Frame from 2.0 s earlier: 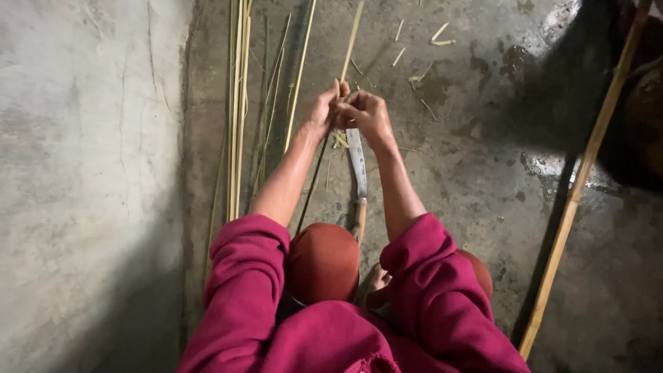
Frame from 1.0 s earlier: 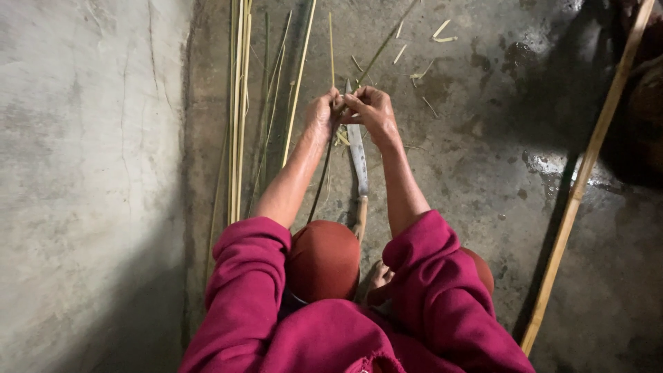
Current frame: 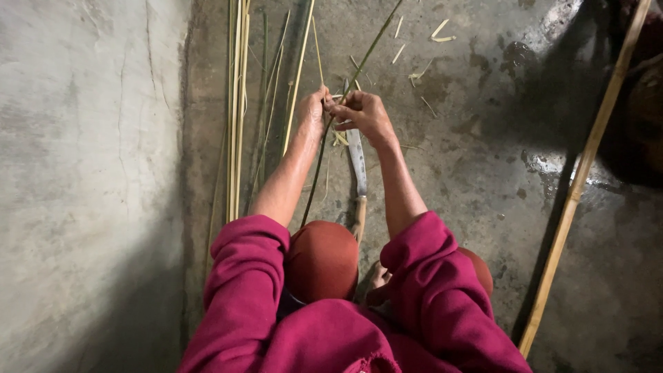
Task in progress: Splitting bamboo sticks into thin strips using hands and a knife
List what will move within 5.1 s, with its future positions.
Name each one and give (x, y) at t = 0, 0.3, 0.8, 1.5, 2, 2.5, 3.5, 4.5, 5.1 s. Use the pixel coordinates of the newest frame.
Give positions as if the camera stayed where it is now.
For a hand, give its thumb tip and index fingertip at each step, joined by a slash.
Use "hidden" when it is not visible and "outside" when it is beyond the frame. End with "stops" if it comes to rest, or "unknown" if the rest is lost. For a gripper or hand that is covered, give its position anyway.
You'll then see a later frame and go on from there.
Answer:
left hand: (321, 86)/(325, 91) (333, 80)/(339, 87) (332, 95)/(335, 100) (331, 90)/(332, 99) (327, 91)/(329, 103) (337, 87)/(342, 95) (329, 84)/(331, 97) (340, 74)/(341, 84) (330, 67)/(334, 78)
right hand: (334, 108)/(340, 106) (333, 112)/(341, 109) (339, 106)/(349, 104) (336, 105)/(342, 108) (335, 111)/(340, 110) (338, 107)/(345, 106) (341, 101)/(343, 104) (351, 90)/(354, 92) (340, 99)/(348, 98)

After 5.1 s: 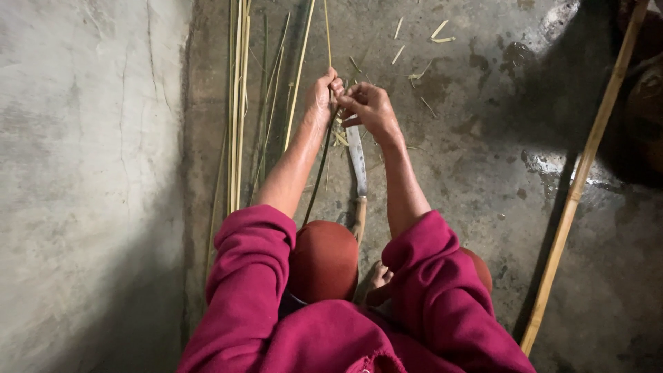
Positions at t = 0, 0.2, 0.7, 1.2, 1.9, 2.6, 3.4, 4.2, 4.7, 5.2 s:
left hand: (330, 65)/(333, 76) (340, 67)/(347, 76) (335, 80)/(342, 89) (335, 81)/(339, 90) (346, 77)/(354, 85) (335, 81)/(336, 93) (335, 72)/(343, 85) (340, 67)/(342, 77) (335, 75)/(337, 90) (341, 69)/(344, 80)

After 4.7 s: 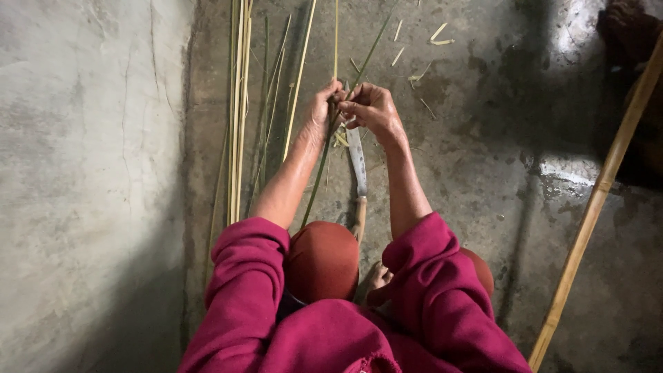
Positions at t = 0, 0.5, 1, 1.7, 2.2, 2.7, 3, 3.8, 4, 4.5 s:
left hand: (335, 75)/(337, 90) (341, 69)/(345, 80) (342, 70)/(347, 80) (344, 72)/(352, 82) (340, 74)/(338, 90) (344, 65)/(347, 74) (343, 69)/(339, 87) (349, 69)/(349, 78) (347, 73)/(347, 86) (334, 71)/(335, 87)

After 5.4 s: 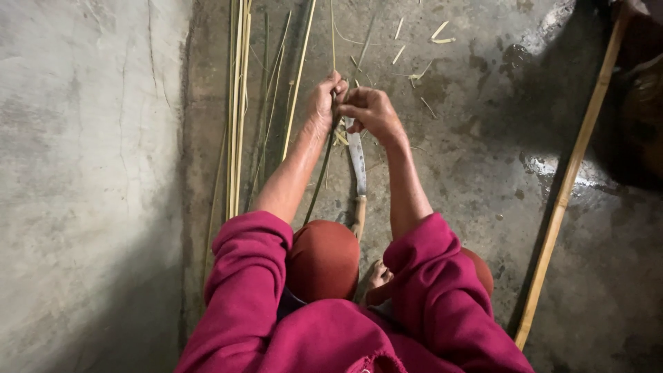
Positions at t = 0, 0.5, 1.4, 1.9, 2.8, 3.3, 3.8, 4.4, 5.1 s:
left hand: (335, 69)/(333, 82) (340, 74)/(350, 84) (334, 66)/(337, 76) (335, 69)/(342, 81) (340, 65)/(347, 74) (338, 71)/(344, 78) (344, 68)/(355, 76) (333, 72)/(338, 79) (345, 76)/(353, 84)
right hand: (340, 109)/(344, 104) (342, 104)/(349, 101) (341, 109)/(344, 103) (346, 100)/(349, 96) (348, 96)/(351, 91) (346, 100)/(349, 96) (349, 96)/(353, 91) (344, 103)/(345, 101) (348, 96)/(351, 94)

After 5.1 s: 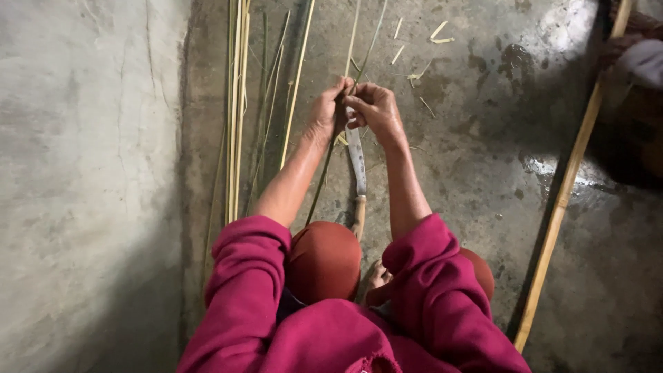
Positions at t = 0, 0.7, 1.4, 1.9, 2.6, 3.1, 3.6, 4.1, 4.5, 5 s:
left hand: (344, 75)/(353, 84) (341, 66)/(349, 75) (339, 75)/(345, 91) (340, 76)/(345, 86) (335, 80)/(343, 94) (344, 77)/(355, 84) (342, 70)/(347, 85) (336, 68)/(346, 82) (346, 56)/(360, 72) (344, 65)/(357, 85)
right hand: (347, 95)/(350, 94) (343, 103)/(350, 98) (346, 101)/(350, 97) (340, 112)/(347, 108) (343, 111)/(347, 109) (348, 104)/(353, 102) (350, 96)/(352, 96) (351, 96)/(352, 94) (353, 94)/(354, 95) (353, 88)/(357, 87)

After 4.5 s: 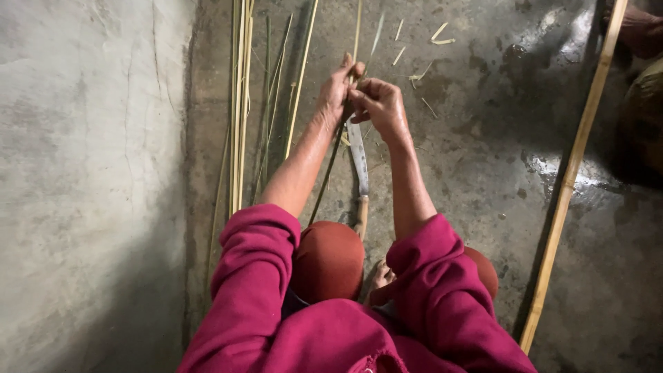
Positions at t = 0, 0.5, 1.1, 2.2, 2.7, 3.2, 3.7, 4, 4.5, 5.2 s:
left hand: (344, 56)/(358, 72) (343, 64)/(356, 85) (335, 65)/(343, 84) (338, 68)/(344, 82) (343, 63)/(350, 83) (329, 64)/(340, 85) (343, 74)/(355, 85) (337, 70)/(350, 86) (348, 73)/(362, 92) (335, 69)/(355, 89)

